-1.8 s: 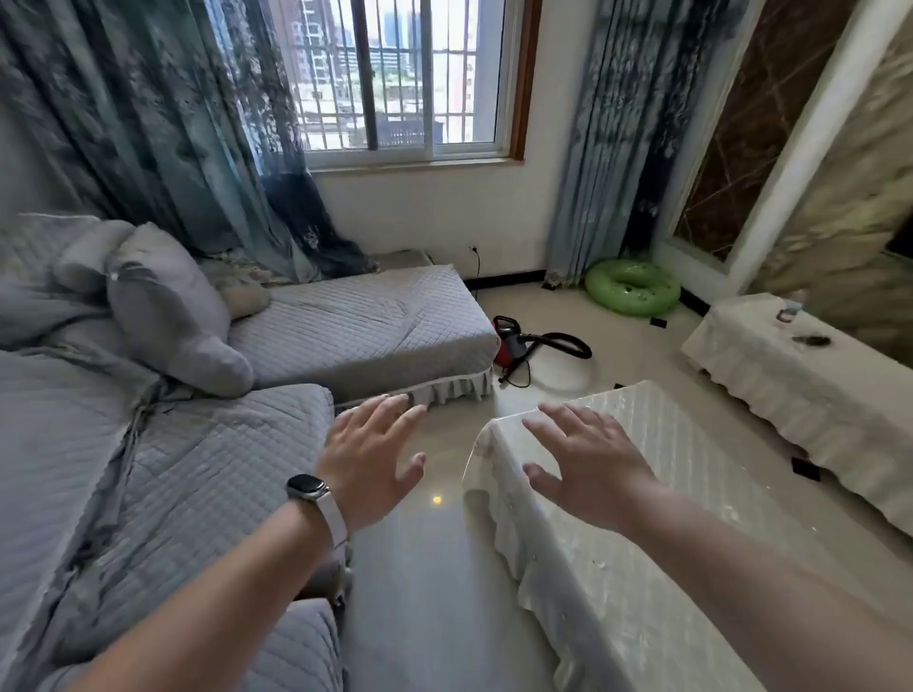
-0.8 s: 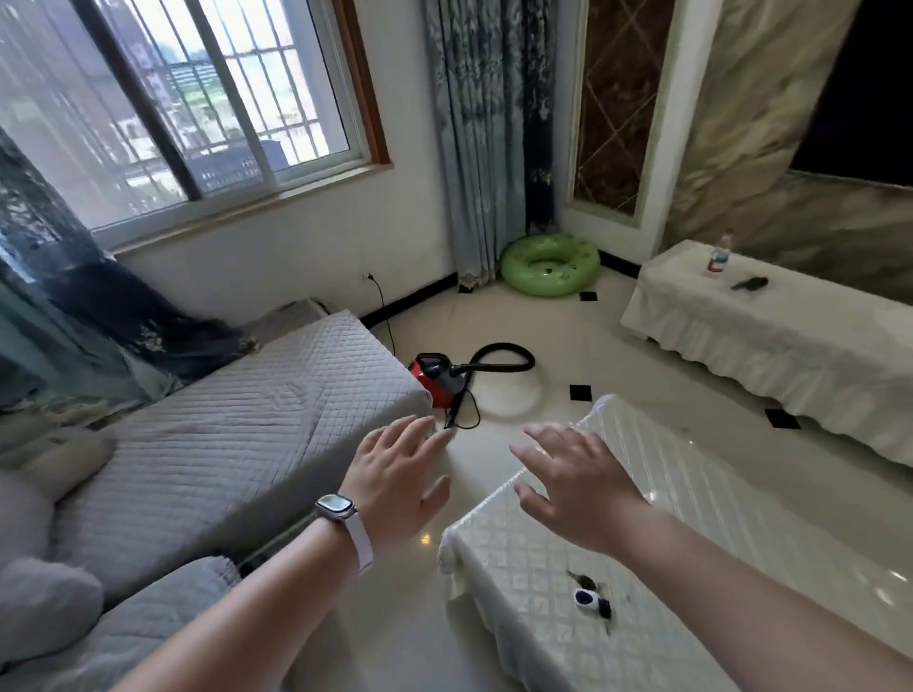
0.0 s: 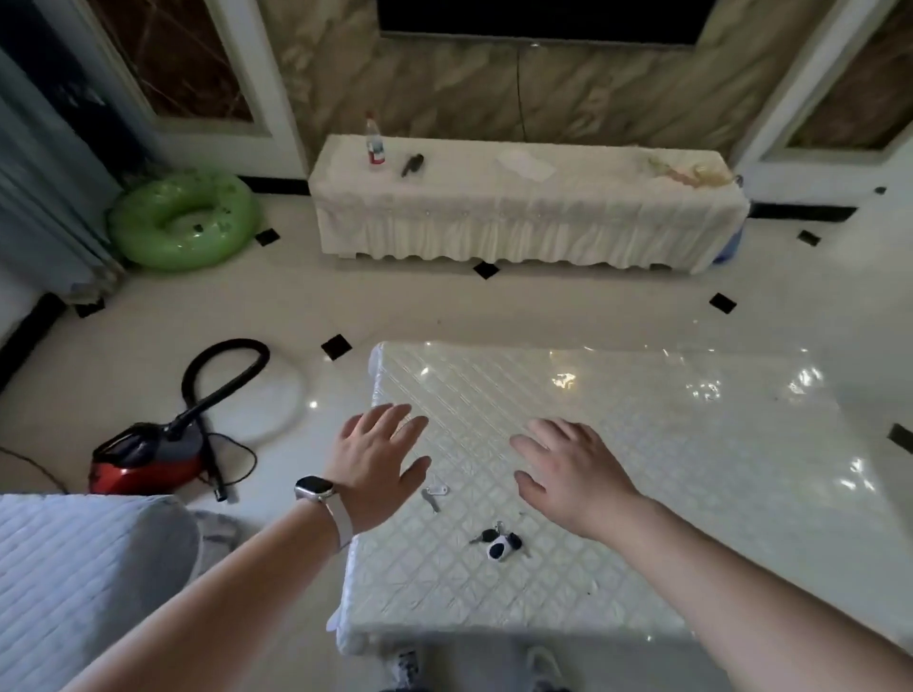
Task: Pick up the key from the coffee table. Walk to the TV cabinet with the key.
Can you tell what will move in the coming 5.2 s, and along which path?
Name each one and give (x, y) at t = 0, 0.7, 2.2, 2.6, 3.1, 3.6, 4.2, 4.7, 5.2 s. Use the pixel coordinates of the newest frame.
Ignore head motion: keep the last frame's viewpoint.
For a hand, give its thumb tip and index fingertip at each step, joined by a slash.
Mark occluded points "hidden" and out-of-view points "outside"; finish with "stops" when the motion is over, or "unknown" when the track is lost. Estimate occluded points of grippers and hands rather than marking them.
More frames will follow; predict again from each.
silver key with white tag: (434, 497) (434, 497) (445, 502) (483, 484) (665, 553) outside outside outside outside
key bunch with black-and-white fob: (501, 544) (501, 544) (514, 539) (559, 527) (748, 631) outside outside outside outside
left hand: (426, 458)/(422, 419) (434, 498)/(429, 483) (446, 497)/(437, 502) (486, 475)/(473, 480) (680, 530)/(661, 542) outside outside outside outside
right hand: (520, 473)/(517, 445) (500, 523)/(504, 515) (508, 542)/(516, 537) (553, 528)/(562, 527) (763, 636)/(771, 643) outside unknown

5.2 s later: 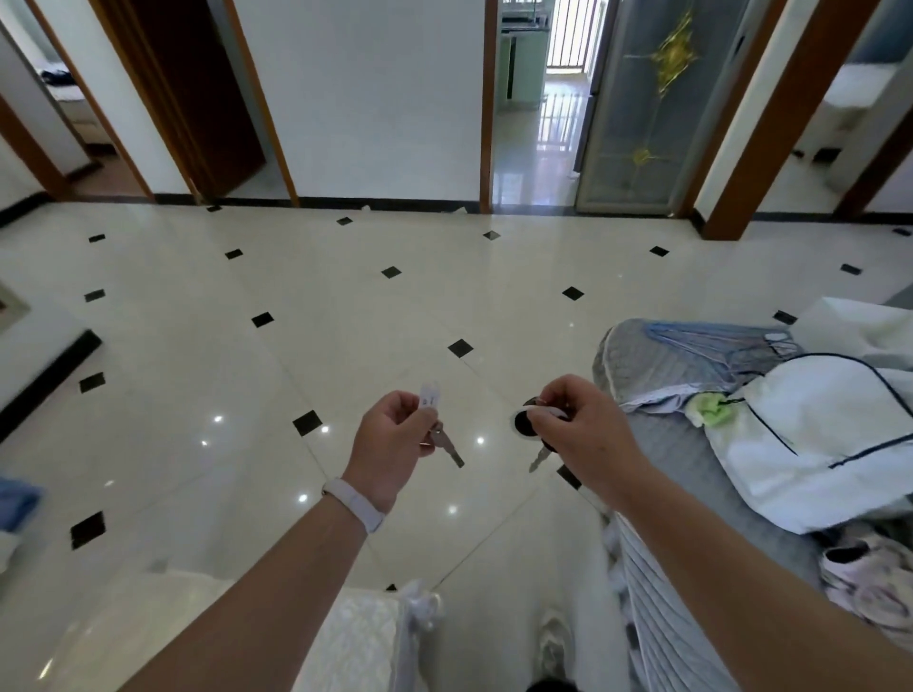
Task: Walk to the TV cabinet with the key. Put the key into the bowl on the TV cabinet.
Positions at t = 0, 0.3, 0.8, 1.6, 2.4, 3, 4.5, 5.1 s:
silver key with white tag: (438, 429) (449, 355) (419, 275) (201, 234) (38, 225) outside outside outside
key bunch with black-and-white fob: (535, 425) (525, 339) (481, 246) (234, 197) (79, 170) outside outside outside
left hand: (430, 413)/(431, 416) (442, 338)/(445, 339) (413, 258)/(416, 260) (186, 216)/(192, 224) (23, 221)/(26, 220) outside outside outside
right hand: (532, 414)/(540, 408) (522, 331)/(530, 326) (478, 244)/(483, 237) (235, 197)/(235, 193) (77, 176)/(78, 174) outside outside outside

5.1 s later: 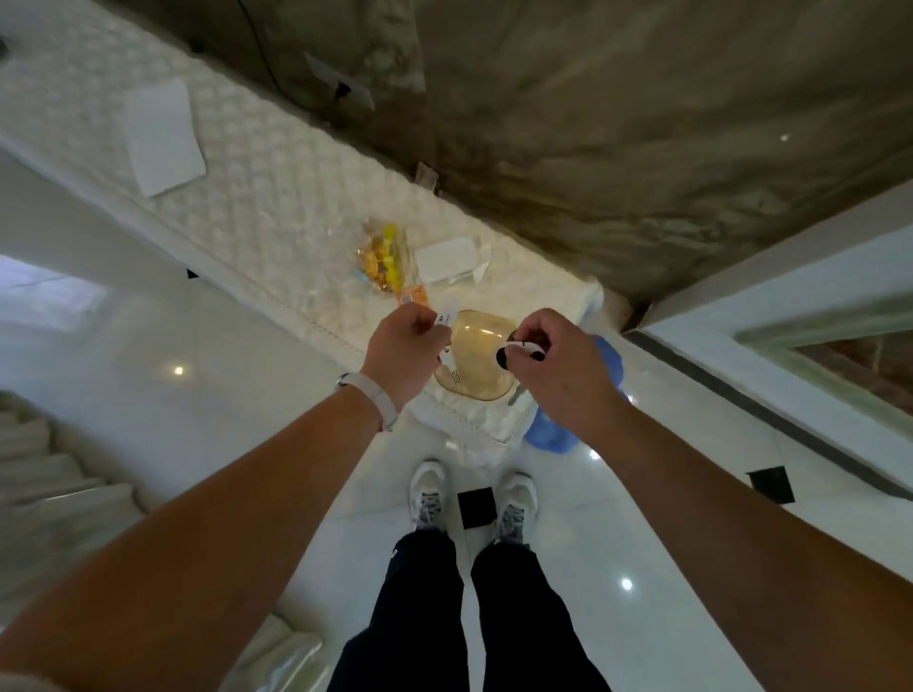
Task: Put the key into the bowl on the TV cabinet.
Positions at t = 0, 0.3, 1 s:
key bunch with black-and-white fob: (515, 357) (491, 361) (477, 356)
left hand: (442, 332)/(441, 337) (449, 347)/(448, 349) (421, 325)/(417, 292)
right hand: (508, 348)/(521, 348) (485, 356)/(492, 356) (508, 326)/(517, 297)

